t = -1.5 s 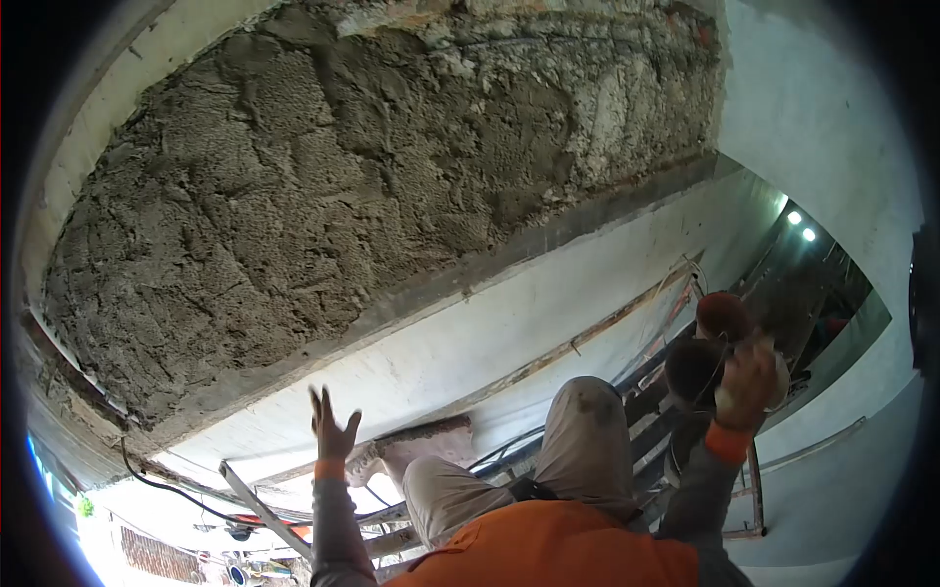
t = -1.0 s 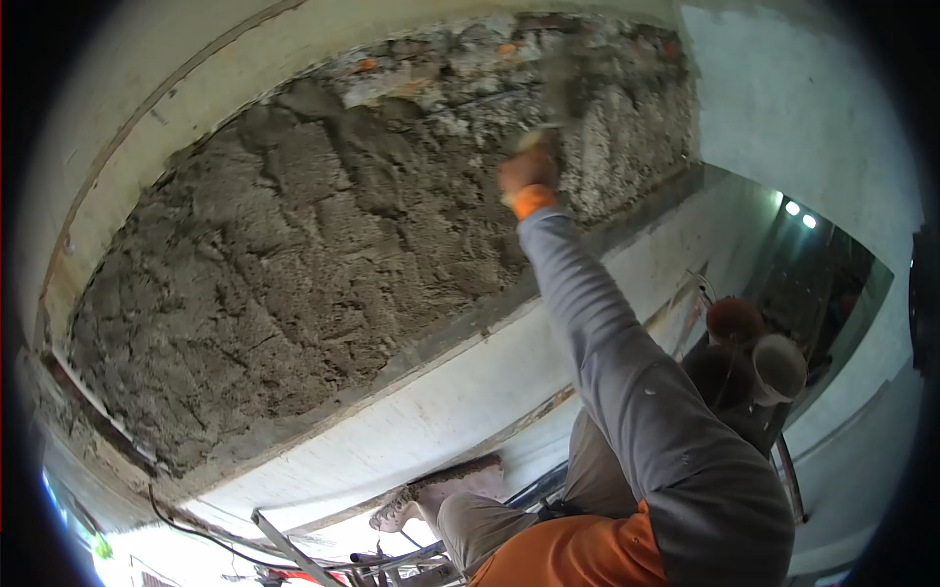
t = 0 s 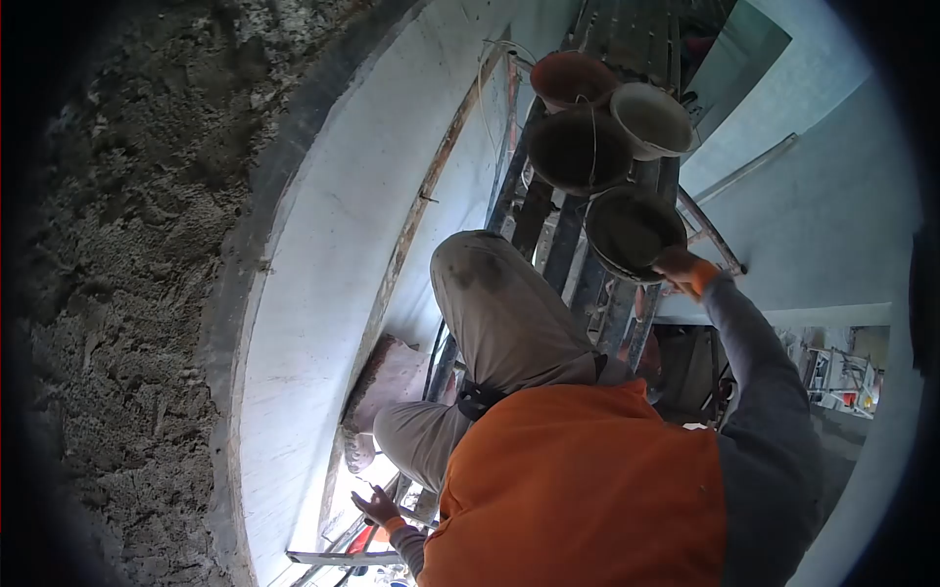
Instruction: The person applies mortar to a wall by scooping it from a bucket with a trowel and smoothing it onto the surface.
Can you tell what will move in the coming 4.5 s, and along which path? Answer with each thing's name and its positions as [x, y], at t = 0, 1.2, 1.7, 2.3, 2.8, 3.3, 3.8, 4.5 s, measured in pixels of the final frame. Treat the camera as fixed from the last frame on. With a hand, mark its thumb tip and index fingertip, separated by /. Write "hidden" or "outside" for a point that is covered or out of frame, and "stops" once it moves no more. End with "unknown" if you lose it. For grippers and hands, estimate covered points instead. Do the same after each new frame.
pointed trowel with wooden handle: [646, 252] [642, 244] [653, 254] [672, 162] hidden [64, 377] [51, 182] [35, 268]
left hand: [372, 489]/[349, 491] [350, 481]/[325, 481] [346, 470]/[318, 467] [340, 486]/[313, 489] [381, 546]/[364, 550] [425, 527]/[413, 530] [429, 537]/[424, 537] [435, 528]/[416, 540]
right hand: [658, 272]/[660, 277] [655, 279]/[660, 285] [660, 277]/[663, 283] [683, 204]/[653, 180] unknown

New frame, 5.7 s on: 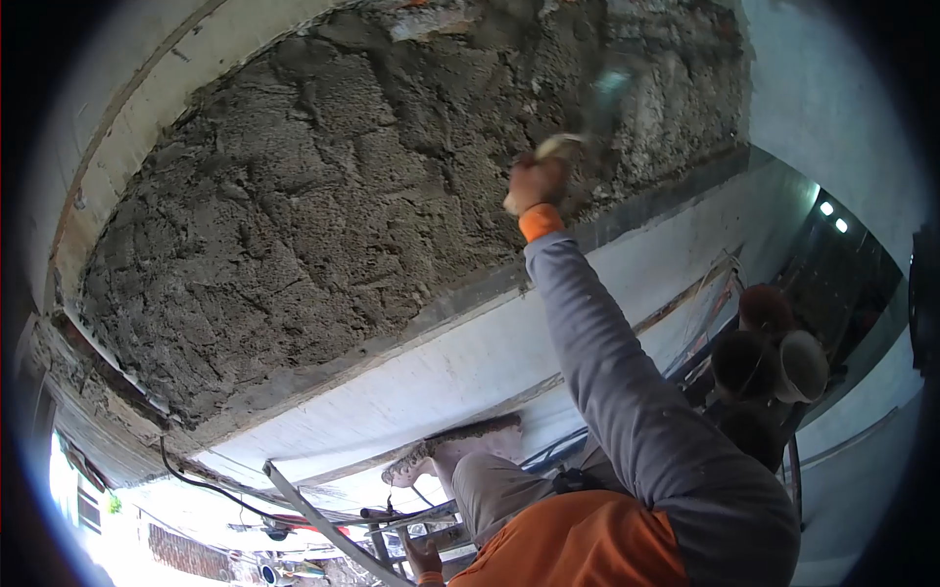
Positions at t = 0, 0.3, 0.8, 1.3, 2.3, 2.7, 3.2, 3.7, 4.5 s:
pointed trowel with wooden handle: [585, 129] [500, 246] [764, 419] [760, 440] [744, 448] [762, 441] [793, 255] [583, 9] [757, 366]
left hand: [432, 544]/[404, 535] [434, 521]/[407, 508] [432, 511]/[414, 493] [440, 484]/[421, 469] [439, 475]/[420, 457] [440, 471]/[424, 449] [408, 484]/[384, 467] [409, 533]/[379, 525] [424, 525]/[404, 510]
right hand: [524, 155]/[542, 143] [507, 325]/[510, 295] [775, 451]/[777, 453] [769, 456]/[771, 456] [744, 474]/[748, 478] [762, 459]/[757, 468] [782, 270]/[778, 251] [511, 41]/[519, 40] [737, 423]/[745, 411]

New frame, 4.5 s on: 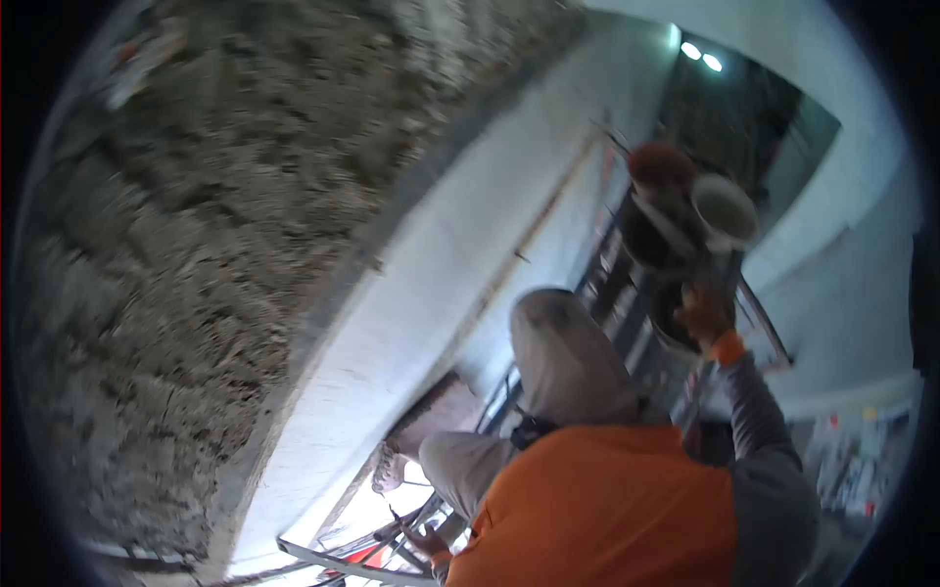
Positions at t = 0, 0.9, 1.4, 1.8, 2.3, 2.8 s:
pointed trowel with wooden handle: [676, 242] [716, 289] [714, 296] [698, 327] [694, 329] [697, 320]
left hand: [426, 528]/[400, 524] [424, 517]/[398, 514] [408, 497]/[386, 492] [411, 510]/[388, 506] [404, 493]/[378, 486] [397, 479]/[372, 469]
right hand: [677, 312]/[681, 294] [731, 299]/[728, 297] [734, 315]/[733, 310] [709, 350]/[708, 350] [705, 356]/[709, 359] [706, 350]/[711, 349]

